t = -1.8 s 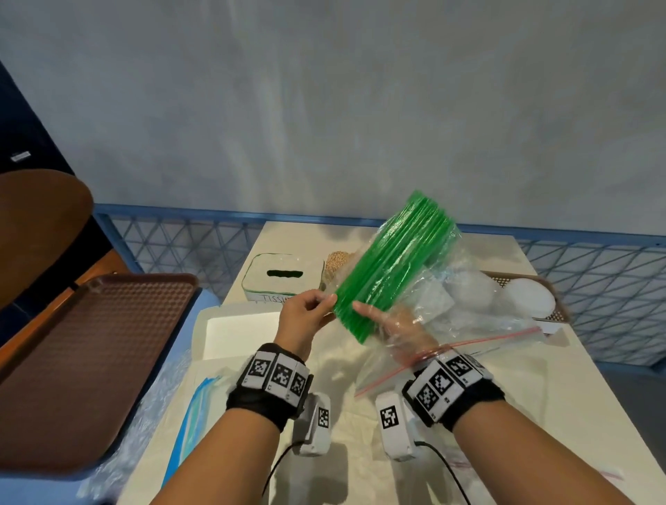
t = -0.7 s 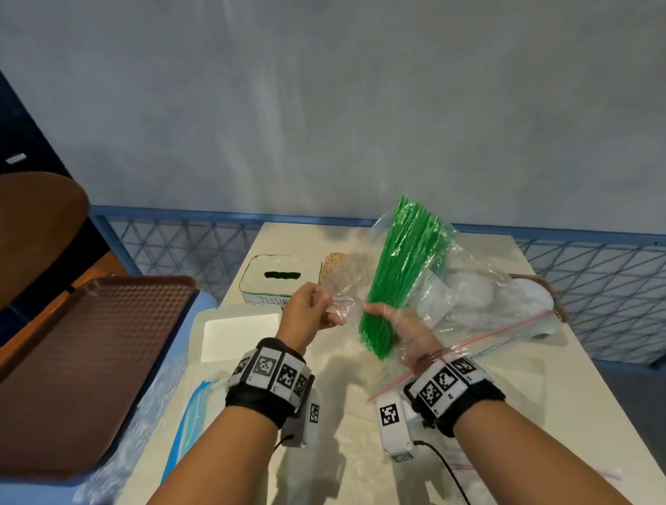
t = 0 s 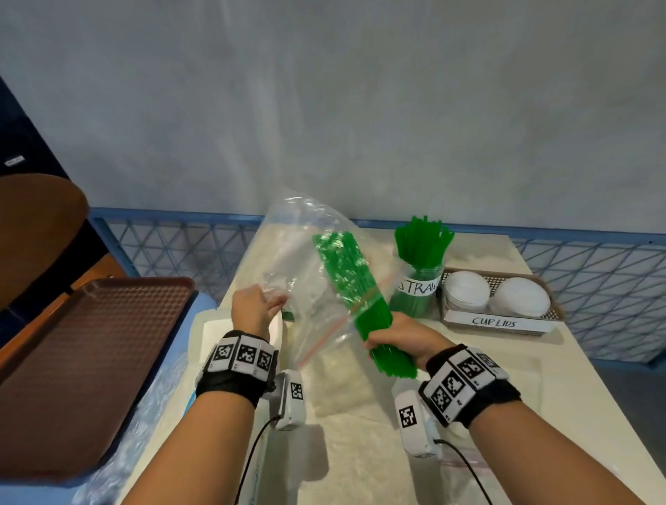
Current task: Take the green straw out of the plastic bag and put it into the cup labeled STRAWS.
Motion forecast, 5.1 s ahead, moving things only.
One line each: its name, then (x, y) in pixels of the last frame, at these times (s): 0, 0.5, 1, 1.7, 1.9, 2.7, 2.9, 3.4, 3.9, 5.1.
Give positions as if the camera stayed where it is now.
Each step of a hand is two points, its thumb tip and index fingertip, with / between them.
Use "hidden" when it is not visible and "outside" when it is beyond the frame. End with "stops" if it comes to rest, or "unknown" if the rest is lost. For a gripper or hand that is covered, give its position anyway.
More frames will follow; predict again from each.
bundle of green straws: (362, 302) (409, 307) (429, 282) (407, 265) (428, 257) (500, 196) (479, 206) (444, 225) (437, 230) (428, 250)
clear zip bag with red seal: (317, 276) (302, 280) (302, 310) (274, 308) stops
left hand: (259, 285)/(273, 283) (244, 317)/(251, 322) (258, 339)/(219, 328) (436, 253)/(430, 235) (463, 255)/(448, 231) (433, 265)/(390, 216) (429, 265)/(396, 222) (430, 268)/(415, 231) (433, 270)/(421, 226) (433, 257)/(420, 216)
right hand: (366, 347)/(364, 336) (408, 355)/(407, 343) (422, 329)/(421, 316) (386, 308)/(396, 283) (403, 278)/(413, 256) (453, 207)/(463, 206) (437, 216)/(446, 213) (416, 229)/(440, 206) (411, 249)/(443, 219) (436, 227)/(456, 210)

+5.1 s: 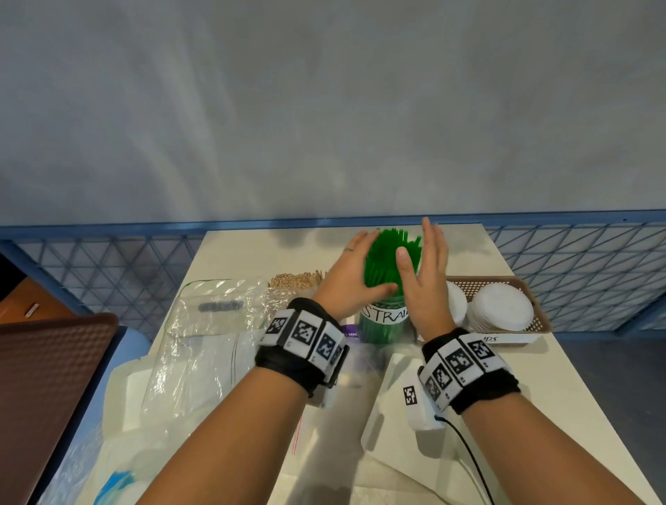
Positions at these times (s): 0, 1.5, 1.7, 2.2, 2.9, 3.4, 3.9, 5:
clear zip bag with red seal: (210, 352) (278, 333) (306, 396) (460, 502) outside outside outside outside
left hand: (397, 283)/(379, 229) (216, 303)/(222, 309) (241, 369)/(237, 383) (316, 432)/(319, 471) outside outside outside (412, 336)/(352, 289)
right hand: (398, 246)/(422, 219) (354, 343)/(347, 330) (407, 376)/(393, 380) outside outside outside outside (455, 371)/(459, 332)

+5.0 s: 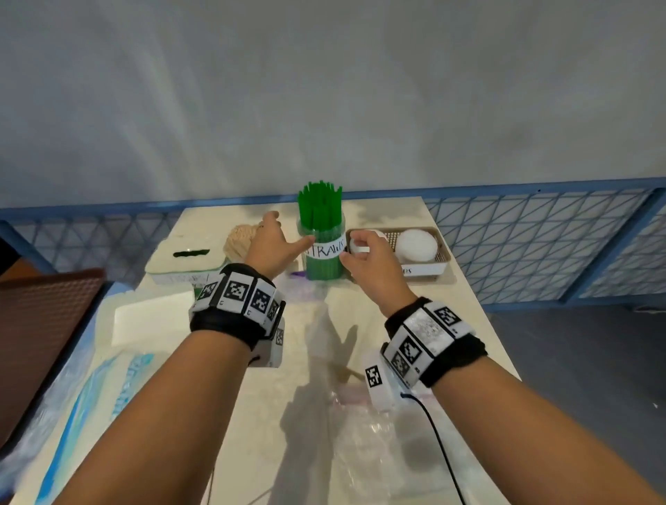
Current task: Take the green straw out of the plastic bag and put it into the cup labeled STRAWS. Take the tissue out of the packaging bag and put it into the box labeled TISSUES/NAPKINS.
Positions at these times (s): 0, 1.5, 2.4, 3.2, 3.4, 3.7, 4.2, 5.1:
green box labeled TISSUES/NAPKINS: (187, 276) (187, 276) (187, 276) (187, 276) (180, 274) (186, 271) (135, 263) (198, 395)
white slotted box lid: (190, 253) (190, 253) (190, 253) (190, 253) (191, 252) (192, 250) (147, 233) (201, 360)
blue and clear tissue package: (102, 406) (102, 406) (127, 409) (96, 410) stops
left hand: (315, 235)/(279, 211) (312, 232)/(290, 190) (141, 421)/(68, 414) (102, 246)/(80, 244) (145, 256)/(131, 259) (159, 266)/(155, 265) (99, 239)/(85, 244) (154, 346)/(154, 338)
right hand: (339, 251)/(348, 232) (308, 214)/(349, 179) (158, 418)/(176, 377) (186, 273)/(218, 255) (191, 272)/(228, 254) (190, 268)/(227, 250) (172, 246)/(198, 233) (202, 372)/(208, 364)

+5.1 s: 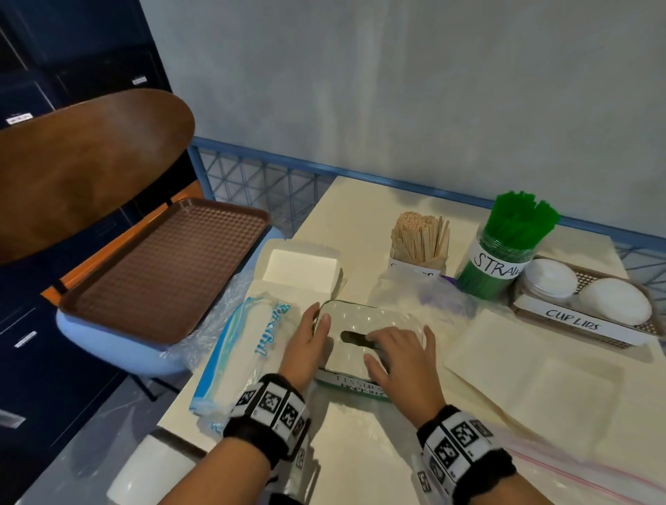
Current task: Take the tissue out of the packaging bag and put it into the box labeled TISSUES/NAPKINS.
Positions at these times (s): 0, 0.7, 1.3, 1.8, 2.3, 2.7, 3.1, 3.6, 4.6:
green box labeled TISSUES/NAPKINS: (362, 375) (354, 369) (372, 363) (372, 363) (372, 363) (375, 357) (350, 348) stops
white slotted box lid: (364, 339) (364, 329) (391, 305) (496, 447) (477, 464) (454, 465) stops
blue and clear tissue package: (246, 354) (246, 354) (246, 354) (246, 354) (246, 354) (246, 354) (261, 358) (268, 384) (273, 387)
left hand: (330, 311)/(321, 299) (318, 301)/(350, 308) (349, 272)/(354, 274) (450, 396)/(448, 401) (423, 413)/(421, 413) (354, 340)/(355, 344) (248, 327)/(251, 290) (229, 345)/(242, 307) (251, 324)/(265, 323)
right hand: (367, 354)/(366, 345) (365, 337)/(368, 351) (409, 315)/(424, 291) (528, 435)/(527, 420) (514, 444)/(505, 426) (404, 384)/(396, 374) (242, 421)/(225, 387) (295, 387)/(293, 387) (258, 364)/(297, 336)

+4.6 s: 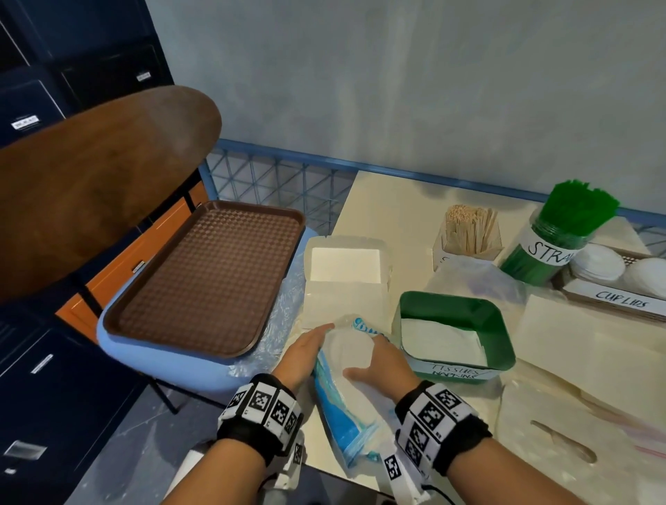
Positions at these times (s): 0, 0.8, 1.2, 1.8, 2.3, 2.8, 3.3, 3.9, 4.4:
blue and clear tissue package: (352, 390) (366, 396) (372, 399) (398, 404) stops
stack of white tissues: (352, 359) (365, 354) (368, 355) (376, 342) (381, 290) (421, 246) (480, 280) (462, 318) (451, 327)
left hand: (329, 329)/(343, 327) (323, 337)/(336, 346) (352, 308)/(352, 298) (367, 336)/(369, 314) (355, 273)/(348, 253) (384, 237)/(385, 224) (457, 269)/(437, 259) (432, 324)/(424, 280) (420, 324)/(430, 302)
right hand: (340, 368)/(367, 336) (369, 365)/(377, 330) (374, 362)/(373, 337) (372, 383)/(378, 330) (409, 348)/(389, 319) (485, 276)/(453, 271) (511, 298)/(499, 275) (480, 332)/(497, 294) (477, 328)/(488, 307)

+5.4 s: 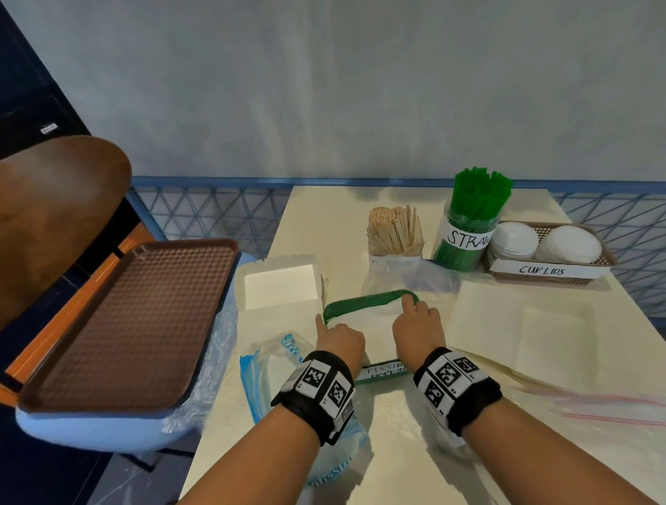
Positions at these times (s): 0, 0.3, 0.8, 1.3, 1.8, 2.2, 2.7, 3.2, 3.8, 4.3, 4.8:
blue and clear tissue package: (291, 401) (291, 401) (292, 419) (290, 428) (288, 414) (290, 406) (300, 406) (313, 401) (316, 438) stops
stack of white tissues: hidden hidden hidden (291, 389) (281, 375) (285, 369) (286, 356) (328, 305) (342, 295) (358, 285) (389, 298)
left hand: (340, 349)/(345, 345) (338, 320)/(347, 307) (279, 384)/(254, 351) (276, 356)/(273, 364) (251, 351)/(267, 352) (252, 343)/(270, 345) (261, 345)/(252, 338) (252, 352)/(242, 349) (308, 308)/(284, 234) (331, 276)/(317, 276) (369, 295)/(365, 289)
right hand: (406, 336)/(403, 326) (379, 319)/(370, 302) (297, 401)/(309, 365) (289, 416)/(318, 365) (275, 405)/(291, 365) (287, 404)/(291, 361) (285, 381)/(290, 345) (331, 301)/(340, 276) (327, 290)/(331, 256) (381, 267)/(402, 237) (412, 275)/(430, 244)

